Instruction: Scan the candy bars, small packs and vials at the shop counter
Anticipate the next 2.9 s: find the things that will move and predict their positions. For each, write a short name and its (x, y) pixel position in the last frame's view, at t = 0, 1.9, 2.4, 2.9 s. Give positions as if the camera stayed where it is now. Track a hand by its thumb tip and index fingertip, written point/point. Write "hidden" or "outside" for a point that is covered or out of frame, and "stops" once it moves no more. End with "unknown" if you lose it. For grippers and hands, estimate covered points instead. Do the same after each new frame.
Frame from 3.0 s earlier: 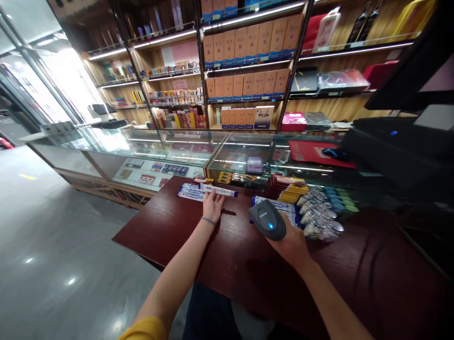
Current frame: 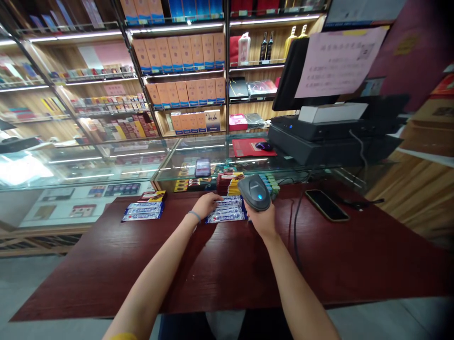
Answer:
gray handheld barcode scanner: (255, 193) hidden (216, 219) (216, 220)
blue and white candy bar: (140, 217) (145, 221) (148, 201) (173, 208)
left hand: (220, 205)/(224, 201) (145, 222)/(149, 219) (141, 199)/(146, 199) (167, 201)/(169, 204)

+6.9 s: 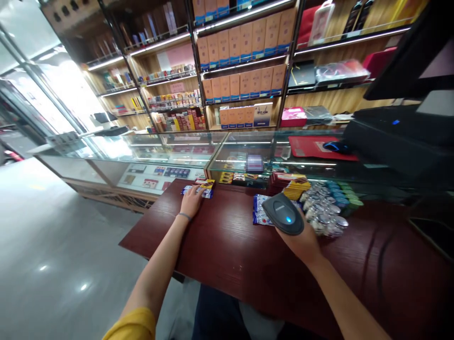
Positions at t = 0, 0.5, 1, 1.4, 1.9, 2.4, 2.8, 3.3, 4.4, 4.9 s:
gray handheld barcode scanner: (284, 214) (278, 217) (273, 219) (275, 218) (262, 225) (276, 215) (304, 206) (339, 204) (348, 204) (334, 204)
blue and white candy bar: (198, 188) (196, 191) (195, 189) (216, 188) (221, 195) (219, 198) (227, 194) (272, 204) (280, 206) hidden
left hand: (200, 196)/(206, 189) (200, 198)/(202, 192) (198, 190)/(200, 188) (217, 187)/(216, 186) (222, 197)/(223, 193) (218, 192)/(217, 194) (228, 199)/(227, 188) (259, 212)/(265, 200) (272, 221)/(284, 212) (254, 204)/(259, 194)

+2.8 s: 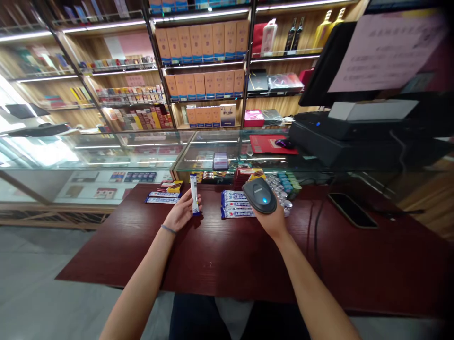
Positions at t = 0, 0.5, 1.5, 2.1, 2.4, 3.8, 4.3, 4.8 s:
gray handheld barcode scanner: (260, 195) (284, 190) (289, 189) (280, 191) hidden hidden (224, 223) (239, 208)
blue and white candy bar: (194, 194) (236, 198) (243, 199) hidden hidden hidden hidden hidden
blue and white candy bar: (162, 200) (162, 200) (162, 200) (162, 200) (163, 201) (171, 205) (177, 210) (182, 200)
left hand: (195, 199)/(194, 188) (225, 207)/(230, 195) (237, 214)/(247, 204) (220, 200)/(224, 190) (172, 201)/(177, 191) (174, 199)/(176, 199) (181, 207)/(186, 206) (183, 205)/(186, 194)
right hand: (251, 205)/(259, 191) (268, 197)/(277, 190) (272, 194)/(282, 187) (264, 199)/(272, 193) unknown

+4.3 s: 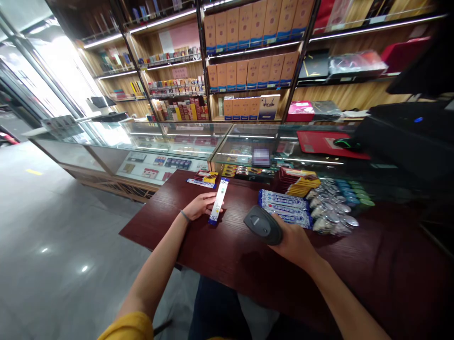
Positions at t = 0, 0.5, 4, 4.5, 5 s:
gray handheld barcode scanner: (263, 225) (283, 212) (277, 219) (279, 216) (282, 212)
blue and white candy bar: (219, 201) (223, 192) hidden hidden hidden
blue and white candy bar: (201, 183) (201, 183) (205, 193) (210, 180) (231, 191)
left hand: (219, 198)/(222, 198) (221, 196)/(223, 186) (207, 195)/(209, 191) (212, 180)/(214, 180) (227, 184)/(231, 182)
right hand: (268, 235)/(264, 221) (283, 220)/(288, 207) (277, 225)/(277, 214) unknown

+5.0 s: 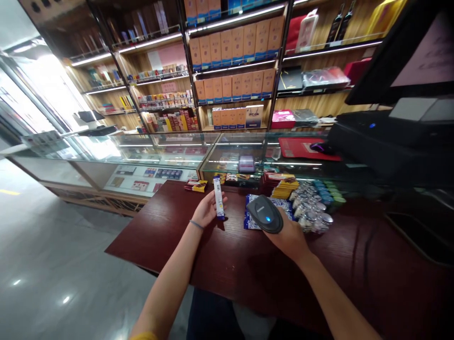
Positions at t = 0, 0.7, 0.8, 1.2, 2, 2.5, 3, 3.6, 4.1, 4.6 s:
gray handheld barcode scanner: (265, 214) (261, 216) (266, 213) (306, 200) (331, 199) (328, 200) (314, 199) (262, 217) (268, 215) (275, 212)
blue and white candy bar: (219, 198) (222, 198) (221, 197) (237, 192) (272, 201) (270, 201) (270, 201) hidden hidden hidden
left hand: (215, 191)/(219, 190) (220, 197)/(223, 189) (221, 197)/(223, 189) (236, 202)/(232, 187) (266, 210)/(275, 198) (264, 211)/(275, 199) (242, 201)/(245, 188) (203, 194)/(203, 183) (202, 192)/(206, 186) (198, 184)/(199, 181)
right hand: (264, 224)/(266, 209) (262, 226)/(263, 211) (266, 222)/(269, 209) (291, 207)/(303, 199) (311, 203)/(325, 195) (307, 204)/(322, 197) (294, 207)/(302, 199) (261, 224)/(262, 213) unknown

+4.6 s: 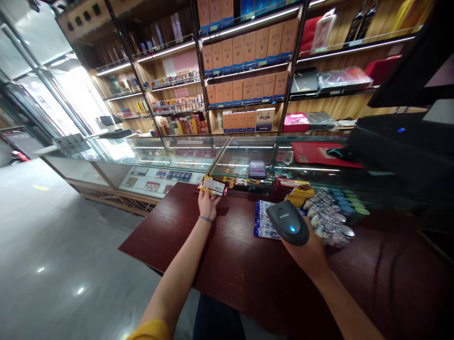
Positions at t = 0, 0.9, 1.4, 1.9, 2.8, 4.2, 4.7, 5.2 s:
gray handheld barcode scanner: (288, 222) (269, 228) (282, 220) (353, 212) (409, 218) hidden hidden (291, 224)
yellow and red small pack: (214, 186) (225, 191) (230, 193) (265, 171) (305, 185) hidden hidden hidden
left hand: (208, 188)/(208, 184) (218, 193)/(220, 189) (223, 193)/(226, 192) (260, 176)/(260, 171) (300, 193)/(311, 187) (210, 197)/(212, 186) (213, 199)/(214, 191) (207, 193)/(209, 188)
right hand: (281, 229)/(288, 219) (270, 240)/(269, 224) (279, 231)/(282, 220) (328, 215)/(339, 215) (370, 213)/(369, 225) unknown

